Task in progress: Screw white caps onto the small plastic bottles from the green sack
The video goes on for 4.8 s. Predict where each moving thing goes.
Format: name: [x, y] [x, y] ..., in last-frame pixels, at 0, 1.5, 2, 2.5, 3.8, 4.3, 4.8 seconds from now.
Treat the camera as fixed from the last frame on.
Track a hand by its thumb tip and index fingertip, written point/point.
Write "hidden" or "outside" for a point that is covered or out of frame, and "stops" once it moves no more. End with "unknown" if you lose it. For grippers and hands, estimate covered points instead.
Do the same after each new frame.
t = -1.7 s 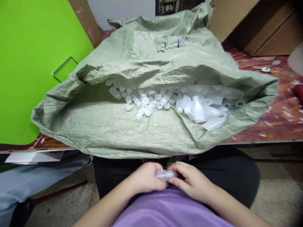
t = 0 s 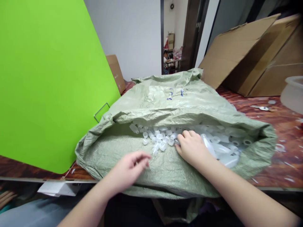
bunch of small plastic bottles: hidden hidden hidden hidden [136, 132] [138, 144] [141, 159]
left hand: [148, 162]/[152, 162] [143, 120]/[138, 115] [144, 125]/[137, 121] unknown
right hand: [177, 143]/[180, 142] [180, 171]/[176, 166] stops

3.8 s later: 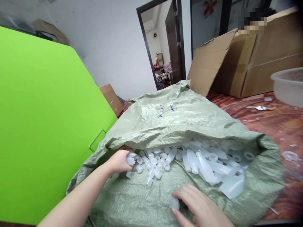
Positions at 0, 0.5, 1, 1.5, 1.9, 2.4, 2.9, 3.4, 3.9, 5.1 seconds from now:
white bottle cap: [175, 202] [175, 203] [176, 202] [176, 203] [175, 203] [176, 203] [173, 210] [170, 216] [177, 216] [170, 216]
bunch of small plastic bottles: [131, 158] [130, 177] [135, 195] [132, 202] [134, 210] [135, 207] [129, 196] [143, 195] [150, 201] [146, 203]
left hand: [131, 167]/[134, 159] [125, 193]/[136, 178] [131, 217]/[140, 196] [133, 221]/[135, 199] [130, 222]/[138, 203] [124, 225]/[142, 202] [139, 213]/[139, 184] [150, 189]/[143, 183] [155, 196]/[149, 188] [151, 194]/[148, 188]
right hand: [180, 211]/[174, 203] [179, 210]/[174, 204] [179, 209]/[175, 203] [179, 210]/[174, 202] [178, 211]/[174, 203] [178, 211]/[174, 202] [177, 220]/[171, 209] [176, 226]/[166, 214] outside/[172, 225] [172, 223]/[171, 215]

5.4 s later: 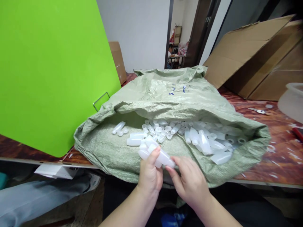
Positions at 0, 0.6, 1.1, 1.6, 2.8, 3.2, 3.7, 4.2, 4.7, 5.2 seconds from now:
white bottle cap: [173, 165] [196, 178] hidden hidden hidden hidden hidden hidden hidden hidden
bunch of small plastic bottles: [152, 153] [147, 152] [116, 155] [100, 168] [150, 162] [155, 162] [158, 165] [141, 166] [109, 171] [90, 162]
white bottle cap: [125, 131] [125, 131] [125, 131] hidden [163, 165] [172, 164] [174, 166] [160, 161] [128, 155] [101, 149]
white bottle cap: [120, 134] [120, 134] [120, 134] [120, 134] [120, 134] [120, 134] [120, 134] [120, 134] [120, 134] [131, 142]
left hand: [160, 148]/[155, 147] [154, 148]/[151, 143] [124, 151]/[121, 145] [116, 165]/[107, 157] [152, 153]/[150, 150] [159, 153]/[152, 146] [160, 156]/[155, 151] [145, 160]/[140, 156] [111, 165]/[109, 160] [84, 155]/[82, 154]
right hand: [170, 169]/[170, 162] [193, 184]/[190, 175] [177, 196]/[178, 191] [127, 132]/[126, 129] [170, 173]/[164, 167] [174, 168]/[171, 162] [175, 168]/[174, 158] [161, 167]/[161, 158] [122, 155]/[128, 174] [115, 137]/[118, 134]

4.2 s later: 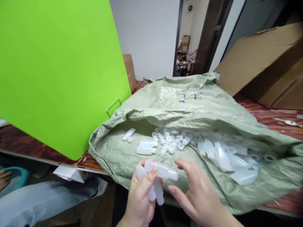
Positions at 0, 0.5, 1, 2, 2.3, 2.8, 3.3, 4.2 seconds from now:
bunch of small plastic bottles: [153, 178] [122, 180] [103, 169] [149, 165] [152, 164] [146, 163] [140, 163] [160, 163]
white bottle cap: [174, 175] [136, 164] [108, 157] [161, 156] [162, 154] [158, 155] [163, 155] [172, 154]
white bottle cap: [130, 139] [130, 139] [140, 148] [169, 172] [167, 172] [157, 173] [155, 170] hidden
left hand: [158, 172]/[152, 166] [124, 174]/[121, 168] [98, 161]/[96, 159] [146, 156]/[142, 154] [148, 154]/[144, 152] [143, 156]/[138, 155] [131, 153]/[132, 152] [140, 153]/[153, 153]
right hand: [175, 181]/[174, 171] [134, 164]/[139, 185] [126, 144]/[129, 140] [168, 177]/[167, 174] [171, 177]/[170, 166] [162, 170]/[161, 177] [166, 155]/[161, 151] [173, 179]/[168, 167]

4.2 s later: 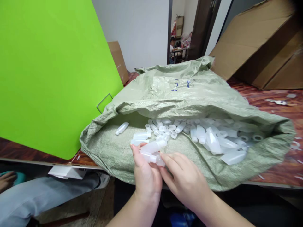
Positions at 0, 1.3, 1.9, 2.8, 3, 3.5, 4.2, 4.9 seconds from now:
bunch of small plastic bottles: [151, 153] [160, 155] [162, 155] [160, 156] [159, 156] [159, 155] [159, 158] [158, 158]
white bottle cap: [162, 144] [176, 146] [170, 145] hidden hidden hidden hidden hidden
white bottle cap: hidden [169, 162] [176, 161] [175, 162] [172, 161] [171, 162] [174, 165] [172, 166]
left hand: [131, 146]/[144, 145] [151, 149]/[157, 146] [160, 143]/[152, 140] [157, 140]/[150, 140] [156, 139]/[150, 140] [156, 139]/[151, 140] [156, 140]/[152, 141] [153, 140]/[148, 141]
right hand: [165, 167]/[160, 157] [166, 164]/[164, 158] [173, 165]/[172, 158] [175, 166]/[171, 160] [174, 167]/[170, 160] [175, 171]/[167, 167] [175, 163]/[172, 162] [170, 169]/[170, 159]

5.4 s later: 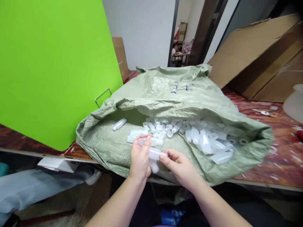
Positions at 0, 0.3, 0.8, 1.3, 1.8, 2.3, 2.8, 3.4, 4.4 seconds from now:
bunch of small plastic bottles: [152, 153] [145, 159] [150, 218] hidden hidden hidden hidden hidden hidden
white bottle cap: [160, 143] [153, 146] hidden hidden hidden hidden hidden hidden hidden
white bottle cap: [155, 169] [148, 176] hidden hidden hidden hidden hidden hidden hidden
white bottle cap: [164, 156] [158, 164] outside hidden hidden hidden hidden hidden hidden
white bottle cap: hidden hidden hidden [166, 137] [171, 159] [169, 160] [170, 161] [172, 160] [180, 215]
few small translucent plastic bottles: [137, 136] [137, 136] [137, 136] [137, 136] [137, 136] [121, 124] [117, 124] [117, 123] [162, 208]
left hand: [151, 137]/[145, 138] [141, 142]/[134, 140] [161, 194]/[162, 201] [174, 186]/[175, 181] [130, 144]/[137, 126] [116, 128]/[118, 125] [112, 126]/[119, 121] [115, 128]/[119, 124] outside/[166, 218]
right hand: [160, 156]/[164, 163] [159, 160]/[156, 164] [161, 140]/[160, 135] [166, 139]/[165, 136] [167, 160]/[166, 158] [167, 163]/[165, 159] [168, 162]/[165, 158] [170, 163]/[167, 156] outside/[180, 222]

